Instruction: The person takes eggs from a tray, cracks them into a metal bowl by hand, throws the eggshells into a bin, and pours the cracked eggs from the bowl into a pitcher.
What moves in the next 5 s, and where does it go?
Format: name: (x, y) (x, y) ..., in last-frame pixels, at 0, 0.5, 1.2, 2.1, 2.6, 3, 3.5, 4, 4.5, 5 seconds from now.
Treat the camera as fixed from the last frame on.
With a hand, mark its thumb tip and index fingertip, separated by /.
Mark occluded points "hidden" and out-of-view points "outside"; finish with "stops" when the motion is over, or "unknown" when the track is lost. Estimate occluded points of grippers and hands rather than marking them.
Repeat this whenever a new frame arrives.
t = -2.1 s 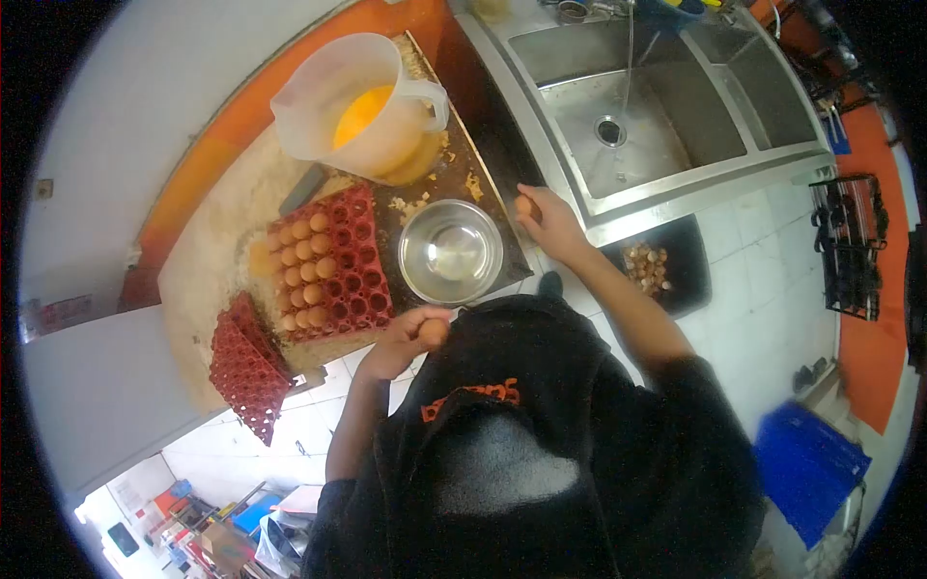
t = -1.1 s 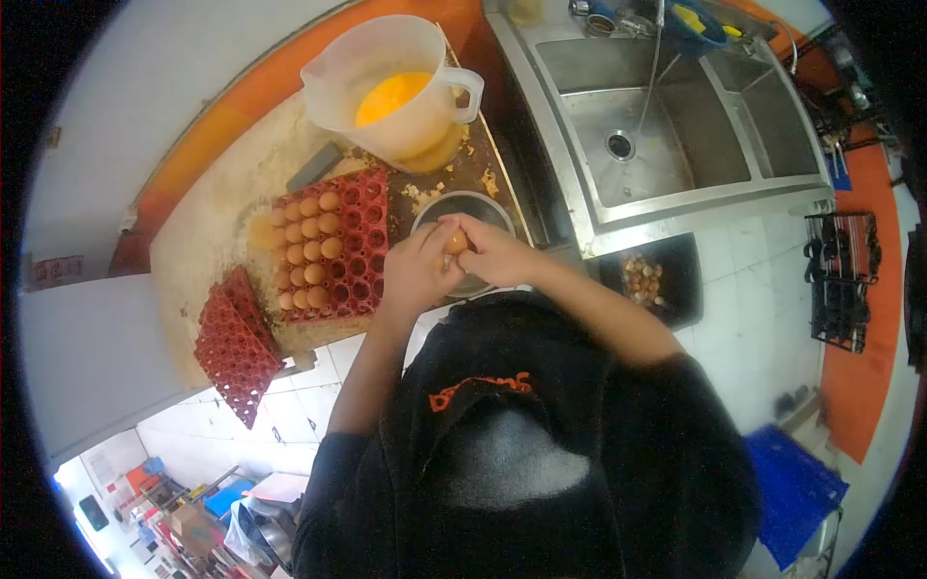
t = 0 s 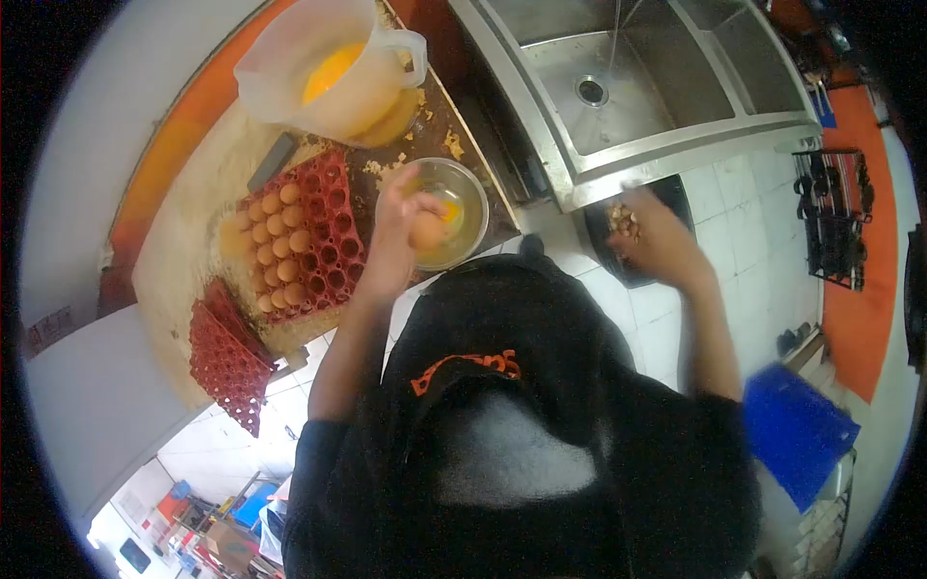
brown egg: (426, 230) (510, 154) (422, 199) (441, 202) hidden hidden hidden hidden hidden hidden
brown egg: (293, 216) (293, 216) (293, 216) (293, 216) (291, 215) (291, 214) (323, 193) (493, 189) (493, 137) hidden
brown egg: (300, 240) (300, 240) (300, 240) (300, 240) (309, 238) (319, 235) (333, 232) (441, 290) hidden hidden
left hand: (426, 209)/(409, 167) (357, 210)/(412, 148) (423, 222)/(416, 177) (365, 214)/(330, 185) (305, 212)/(283, 213) (306, 210)/(288, 219) (303, 198)/(311, 197) (446, 246)/(459, 244) (390, 262)/(406, 234) (416, 234)/(389, 202)
right hand: (618, 230)/(623, 185) (503, 168)/(506, 139) (424, 213)/(409, 188) (443, 222)/(430, 189) (644, 217)/(663, 190) (597, 206)/(607, 172) (563, 198)/(565, 163) (480, 204)/(480, 175) (485, 149)/(484, 124) (435, 184)/(434, 152)

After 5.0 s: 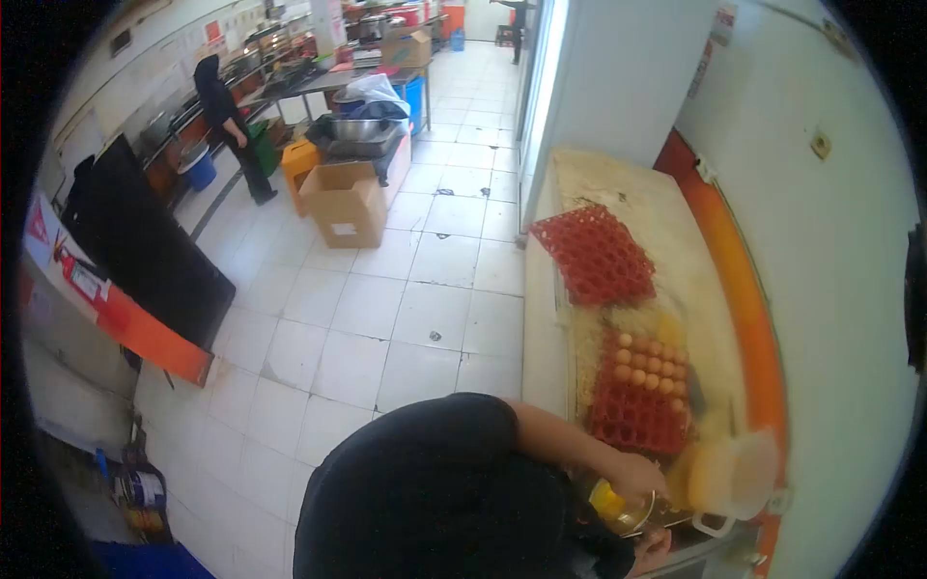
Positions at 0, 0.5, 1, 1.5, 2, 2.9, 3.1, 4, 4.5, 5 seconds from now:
brown egg: hidden hidden hidden hidden hidden hidden hidden (660, 508) (643, 536) hidden
left hand: (639, 508)/(661, 499) (637, 512)/(653, 509) (632, 512)/(649, 505) (631, 514)/(646, 511) (634, 516)/(649, 515) (646, 510)/(667, 508) (646, 508)/(665, 506) (648, 501)/(666, 502) (634, 517)/(663, 520) (666, 531)/(639, 549)
right hand: (659, 529)/(668, 530) (638, 510)/(648, 502) (639, 505)/(643, 498) (651, 503)/(649, 500) (642, 505)/(648, 500) (657, 507)/(662, 504) (656, 505)/(660, 504) (651, 504)/(660, 499) (630, 530)/(644, 528) (610, 565)/(626, 566)

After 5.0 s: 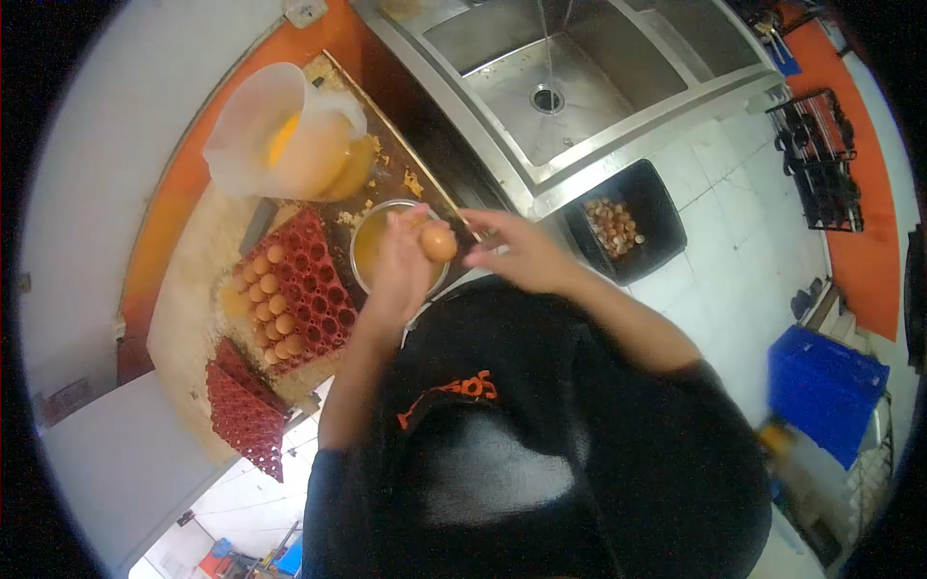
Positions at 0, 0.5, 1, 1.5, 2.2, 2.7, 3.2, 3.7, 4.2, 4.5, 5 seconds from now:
brown egg: (437, 242) (431, 181) (389, 251) (418, 234) (458, 212) hidden hidden hidden hidden hidden hidden
brown egg: (275, 253) (275, 253) (275, 253) (275, 253) hidden hidden (272, 254) (366, 248) (459, 196) (449, 175) (411, 201)
brown egg: (261, 265) (261, 265) (261, 265) (261, 265) hidden hidden hidden hidden (382, 277) (371, 278) (369, 277)
left hand: (380, 213)/(430, 209) (329, 237)/(356, 214) (390, 269)/(376, 236) (395, 274)/(377, 258) (271, 253)/(249, 247) (276, 245)/(259, 249) (274, 248)/(260, 251) (344, 230)/(365, 247) (371, 250)/(393, 250) (356, 258)/(374, 252) (379, 261)/(370, 242)
right hand: (470, 263)/(461, 219) (438, 189)/(427, 170) (396, 262)/(381, 248) (393, 275)/(381, 255) (455, 228)/(445, 207) (626, 209)/(646, 195) (588, 193)/(607, 169) (398, 261)/(377, 217) (452, 198)/(450, 188) (445, 187)/(450, 166) (410, 211)/(404, 186)

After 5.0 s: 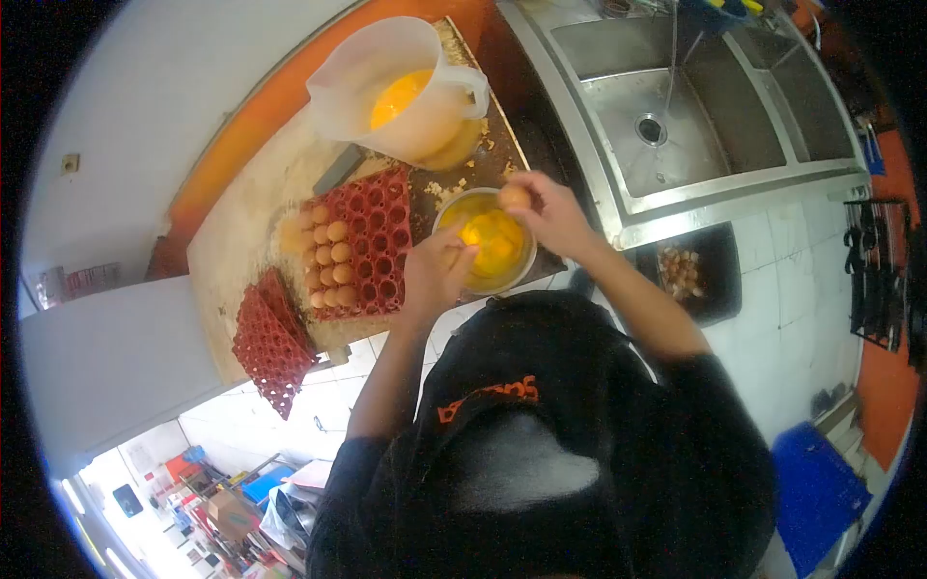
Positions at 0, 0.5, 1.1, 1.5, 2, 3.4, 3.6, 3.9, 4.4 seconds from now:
brown egg: (514, 197) (470, 247) hidden hidden hidden hidden hidden hidden hidden
brown egg: (450, 258) hidden hidden hidden hidden (422, 296) (427, 305) (440, 312) (439, 307)
left hand: (467, 246)/(462, 224) (478, 262)/(467, 230) (483, 265)/(465, 241) (470, 285)/(457, 271) (477, 274)/(458, 262) (425, 301)/(412, 282) (426, 310)/(412, 291) (440, 313)/(424, 297) (437, 309)/(423, 294)
right hand: (511, 207)/(511, 181) (480, 262)/(457, 231) (485, 240)/(470, 233) (478, 251)/(456, 240) (470, 255)/(458, 246) (594, 252)/(596, 249) (586, 249)/(589, 250) (538, 247)/(547, 236) (510, 257)/(524, 246)

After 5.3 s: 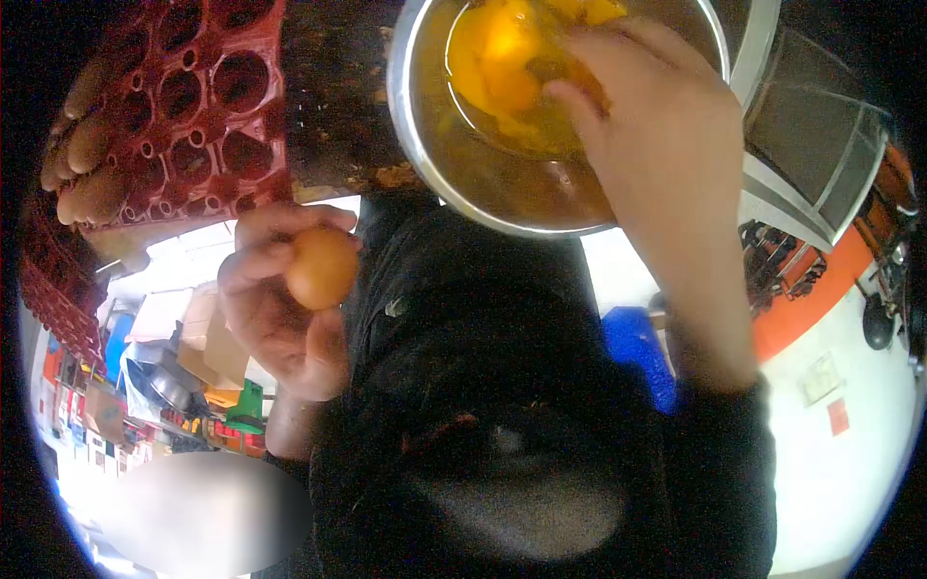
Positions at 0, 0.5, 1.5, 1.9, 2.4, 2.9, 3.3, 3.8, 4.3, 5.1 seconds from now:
brown egg: (320, 268) (292, 277) (590, 381) (767, 313) (750, 88) (771, 95) (772, 122) (770, 175) (751, 270) (657, 167)
left hand: (330, 322)/(274, 242) (303, 326)/(257, 253) (577, 385)/(671, 312) (729, 321)/(808, 280) (672, 222)/(740, 76) (704, 262)/(791, 147) (674, 308)/(726, 286) (722, 383)/(743, 351) (705, 278)/(833, 255) unknown
right hand: (572, 80)/(571, 40) (558, 72)/(551, 45) (720, 282)/(736, 266) (765, 346)/(820, 243) (732, 100)/(764, 79) (749, 119)/(779, 50) (701, 283)/(667, 118) (684, 227)/(677, 85) (715, 327)/(744, 149) (614, 206)/(620, 134)

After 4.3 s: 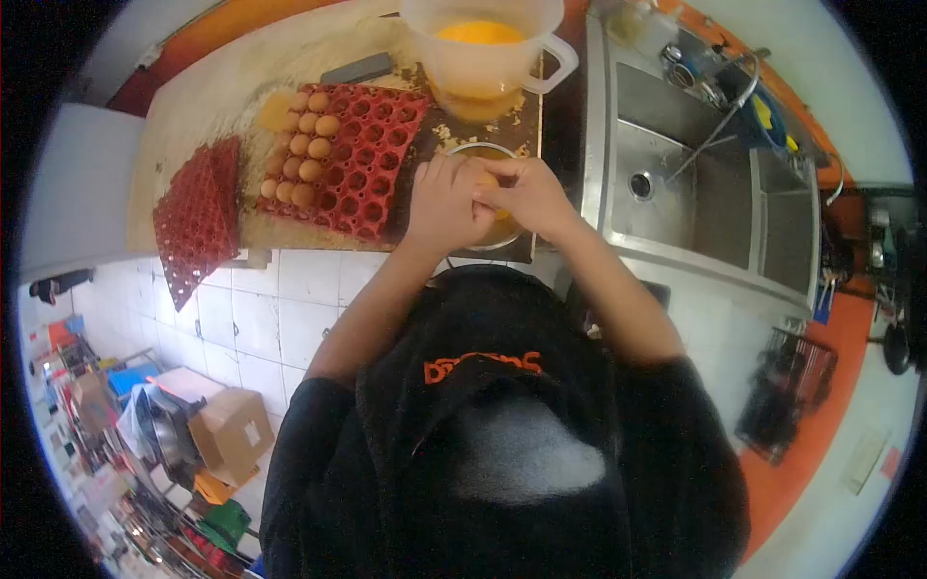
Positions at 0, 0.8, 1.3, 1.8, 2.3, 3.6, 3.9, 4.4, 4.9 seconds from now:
brown egg: (485, 188) (484, 198) (512, 203) (544, 211) (577, 219) hidden hidden hidden hidden
brown egg: (310, 171) (310, 171) hidden hidden hidden (559, 180) (525, 163) hidden hidden
brown egg: (303, 194) (303, 194) hidden hidden hidden (441, 208) (444, 205) hidden hidden
left hand: (483, 200)/(483, 168) (390, 200)/(357, 154) (311, 195)/(300, 185) (314, 178)/(305, 173) (302, 172)/(292, 175) (445, 166)/(462, 184) (434, 168)/(463, 188) (497, 209)/(499, 170) (485, 214)/(486, 191)
right hand: (475, 196)/(470, 170) (476, 211)/(476, 195) (469, 214)/(466, 197) (495, 204)/(493, 179) (557, 211)/(562, 206) (562, 184)/(577, 167) (533, 173)/(541, 148) (499, 182)/(492, 175) (487, 193)/(475, 178)

